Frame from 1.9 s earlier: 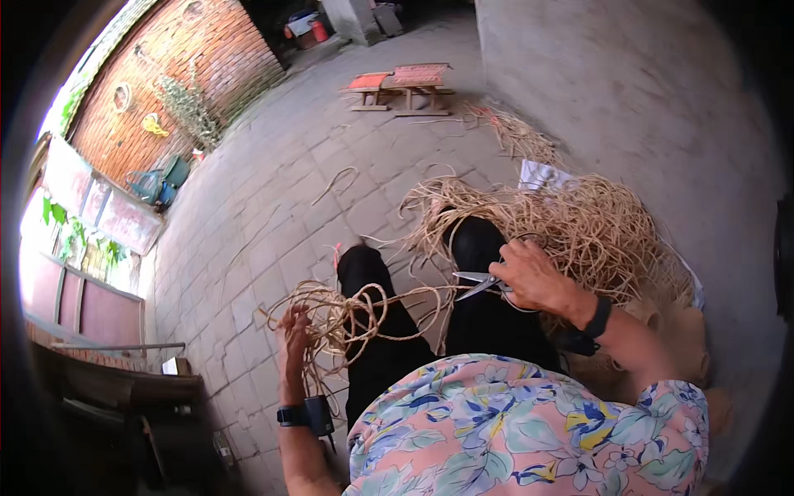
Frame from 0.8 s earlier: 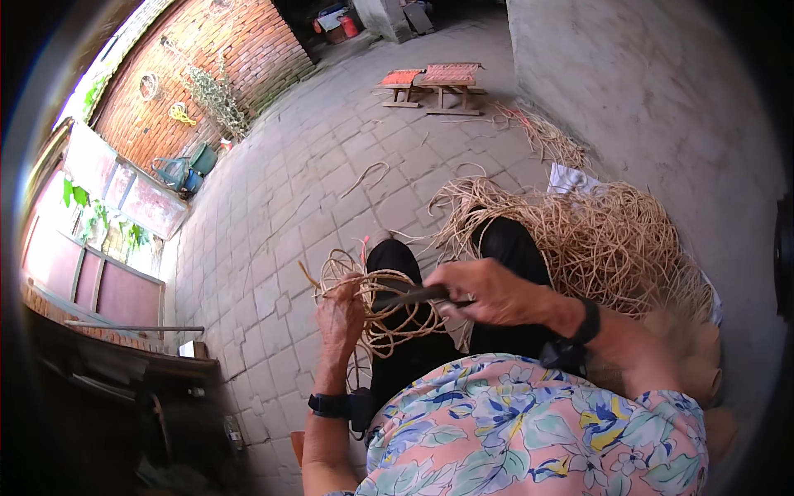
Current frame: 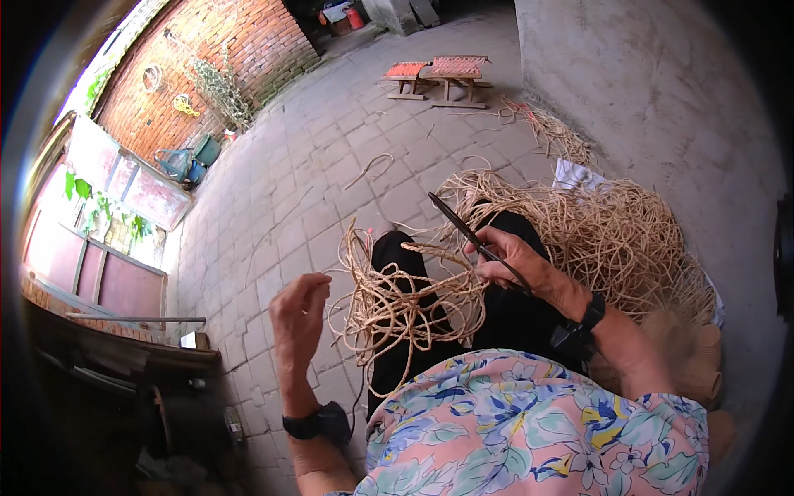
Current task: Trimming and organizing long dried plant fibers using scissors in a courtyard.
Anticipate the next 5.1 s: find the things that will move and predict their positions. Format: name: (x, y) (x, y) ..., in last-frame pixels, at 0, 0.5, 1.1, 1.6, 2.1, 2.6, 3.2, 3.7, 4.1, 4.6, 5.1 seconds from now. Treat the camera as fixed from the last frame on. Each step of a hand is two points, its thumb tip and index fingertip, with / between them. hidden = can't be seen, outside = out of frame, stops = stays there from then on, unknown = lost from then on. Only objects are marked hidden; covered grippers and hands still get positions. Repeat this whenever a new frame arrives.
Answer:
large metal scissors: (475, 242) (478, 229) (570, 178) (595, 158) (429, 249) (475, 223) (493, 208) (497, 207) (495, 209) (476, 227) (458, 222)
small tangled bundle of fiber cord: (399, 304) (408, 290) (409, 275) (400, 273) (407, 278) (409, 272) (407, 270) (407, 271) (408, 270) (407, 274) (409, 280)
left hand: (323, 289)/(326, 279) (407, 307)/(411, 295) (392, 272)/(397, 275) (364, 247)/(369, 250) (381, 257)/(389, 255) (378, 259)/(383, 249) (381, 256)/(395, 246) (381, 256)/(385, 254) (386, 262)/(382, 256) (394, 268)/(385, 255) (389, 281)/(382, 261)
right hand: (481, 272)/(470, 252) (485, 262)/(472, 243) (587, 210)/(562, 191) (588, 182)/(584, 163) (442, 276)/(432, 250) (475, 255)/(466, 235) (485, 238)/(481, 219) (490, 235)/(486, 216) (491, 237)/(484, 219) (485, 262)/(473, 245) (458, 256)/(449, 231)

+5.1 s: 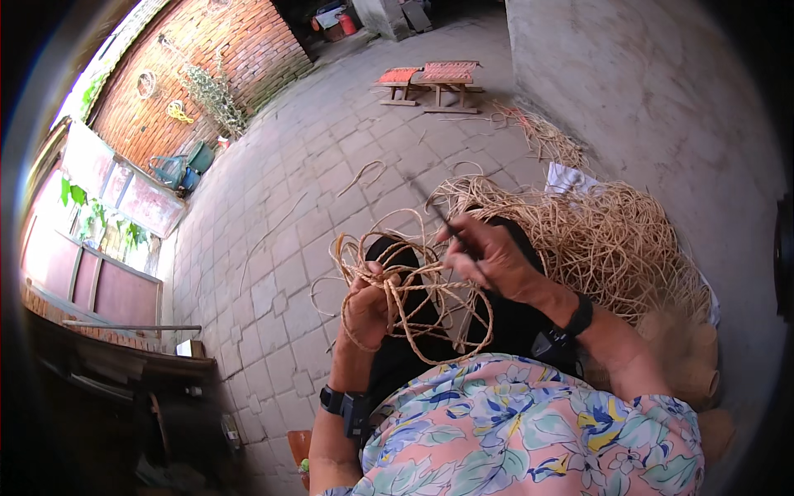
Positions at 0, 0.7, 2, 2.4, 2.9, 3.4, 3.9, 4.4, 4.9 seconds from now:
large metal scissors: (452, 231) (544, 197) (714, 178) (666, 167) (402, 248) (643, 154) (660, 178) (443, 245) (553, 210)
small tangled bundle of fiber cord: (403, 288) (354, 290) (420, 282) (400, 295) (386, 297) (350, 305) (362, 277) (377, 258) (401, 252)
left hand: (384, 289)/(377, 269) (242, 298)/(235, 286) (226, 282)/(226, 269) (273, 271)/(283, 254) (367, 251)/(370, 243) (309, 267)/(305, 261) (324, 261)/(324, 250) (389, 256)/(385, 249) (383, 286)/(381, 281)
right hand: (451, 264)/(442, 240) (539, 216)/(540, 193) (700, 173)/(708, 168) (653, 177)/(656, 163) (419, 276)/(406, 237) (647, 170)/(648, 152) (656, 191)/(660, 177) (459, 258)/(435, 282) (570, 220)/(539, 225)

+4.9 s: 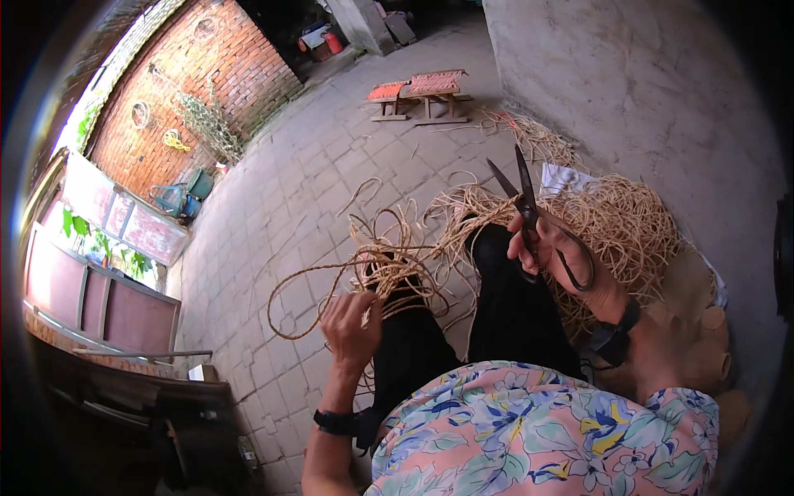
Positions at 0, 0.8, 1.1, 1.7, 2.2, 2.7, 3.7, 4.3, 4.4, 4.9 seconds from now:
large metal scissors: (528, 211) (570, 205) (516, 281) (529, 206) (690, 188) (432, 292) (585, 228) (672, 226) (706, 239) hidden
small tangled bundle of fiber cord: (385, 267) (371, 266) (382, 263) (366, 288) (318, 341) (331, 352) (300, 398) (261, 448) (260, 452) (248, 462)
left hand: (374, 300)/(371, 295) (360, 259)/(359, 258) (378, 262)/(379, 260) (295, 260)/(294, 256) (246, 303)/(242, 295) (367, 289)/(371, 277) (278, 347)/(270, 337) (218, 385)/(218, 384) (216, 400)/(218, 399) (231, 396)/(230, 390)
right hand: (546, 219)/(517, 227) (569, 217)/(551, 212) (496, 305)/(484, 263) (527, 249)/(511, 218) (683, 180)/(688, 169) (440, 322)/(439, 301) (578, 246)/(576, 227) (675, 260)/(678, 239) (690, 248)/(700, 227) unknown

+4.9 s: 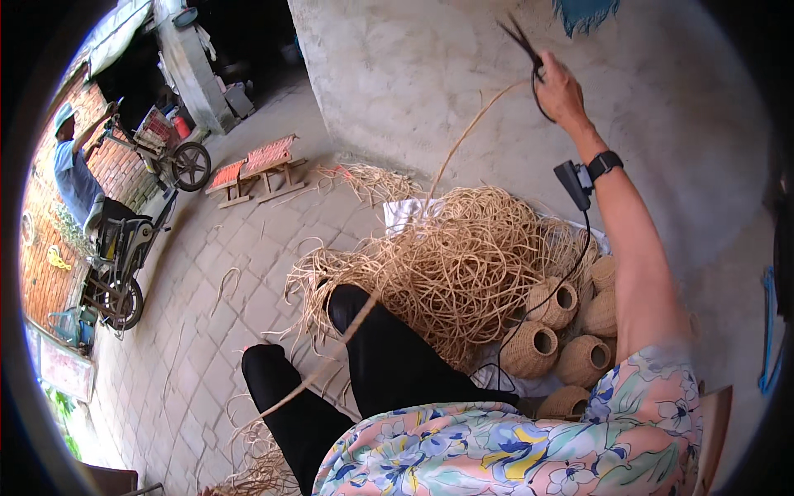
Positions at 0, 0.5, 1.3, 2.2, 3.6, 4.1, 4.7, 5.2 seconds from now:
large metal scissors: (536, 62) (362, 258) (307, 342) (337, 354) (281, 387) (330, 352) (349, 345) (366, 344)
small tangled bundle of fiber cord: (258, 469) (242, 439) (232, 454) (244, 423) (252, 426) (274, 424) (274, 432) (289, 429)
left hand: (205, 484)/(201, 478) (223, 435)/(214, 423) (211, 426)/(213, 418) (213, 409)/(209, 401) (188, 415)/(178, 404) (285, 468)/(279, 455) outside/(296, 488) outside
right hand: (536, 76)/(537, 56) (366, 271)/(351, 252) (315, 353)/(295, 333) (341, 367)/(342, 368) (289, 403)/(273, 389) (334, 372)/(325, 359) (352, 365)/(343, 350) (370, 360)/(360, 348)

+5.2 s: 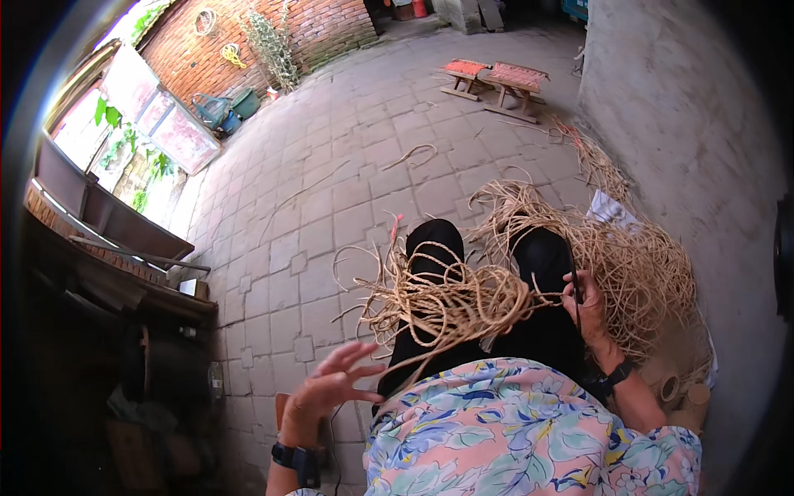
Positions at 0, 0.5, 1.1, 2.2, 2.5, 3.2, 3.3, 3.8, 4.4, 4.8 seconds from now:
large metal scissors: (574, 280) (589, 282) (609, 279) (626, 269) (605, 263) (466, 225) (492, 231) (697, 158) (663, 228) (482, 257)
small tangled bundle of fiber cord: (444, 300) (448, 295) (469, 297) (332, 227) (331, 239) (383, 313) (382, 308) (362, 301) (363, 296) (388, 288)
left hand: (345, 379)/(362, 343) (384, 288)/(386, 284) (404, 306)/(406, 288) (205, 160)/(211, 160) (226, 191)/(233, 191) (434, 230)/(430, 223) (415, 229)/(417, 208) (291, 261)/(284, 239) (321, 240)/(324, 226) (432, 234)/(438, 212)
right hand: (566, 296)/(568, 280) (580, 294)/(584, 278) (598, 291)/(602, 280) (612, 275)/(617, 266) (594, 268)/(597, 257) (462, 283)/(450, 218) (486, 280)/(467, 240) (684, 170)/(692, 149) (661, 248)/(665, 225) (475, 294)/(471, 272)

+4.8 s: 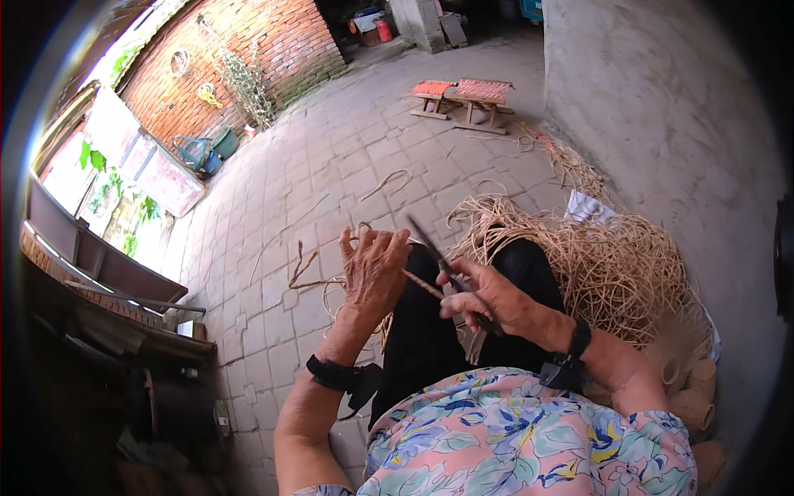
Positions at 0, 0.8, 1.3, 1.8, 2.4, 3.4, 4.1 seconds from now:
large metal scissors: (448, 270) (493, 235) (561, 208) (639, 149) (681, 160) (628, 171) (576, 231)
small tangled bundle of fiber cord: (366, 310) (389, 276) (377, 280) (376, 293) (427, 287) (382, 290) (374, 284)
left hand: (401, 255)/(404, 234) (418, 280)/(403, 264) (312, 286)/(318, 286) (274, 309)/(265, 300) (458, 250)/(453, 232) (324, 311)/(326, 285) (350, 231)/(357, 251)
right hand: (445, 305)/(440, 285) (489, 273)/(484, 252) (558, 224)/(561, 205) (633, 157)/(638, 140) (656, 170)/(664, 152) (618, 184)/(617, 168) (565, 255)/(563, 240)

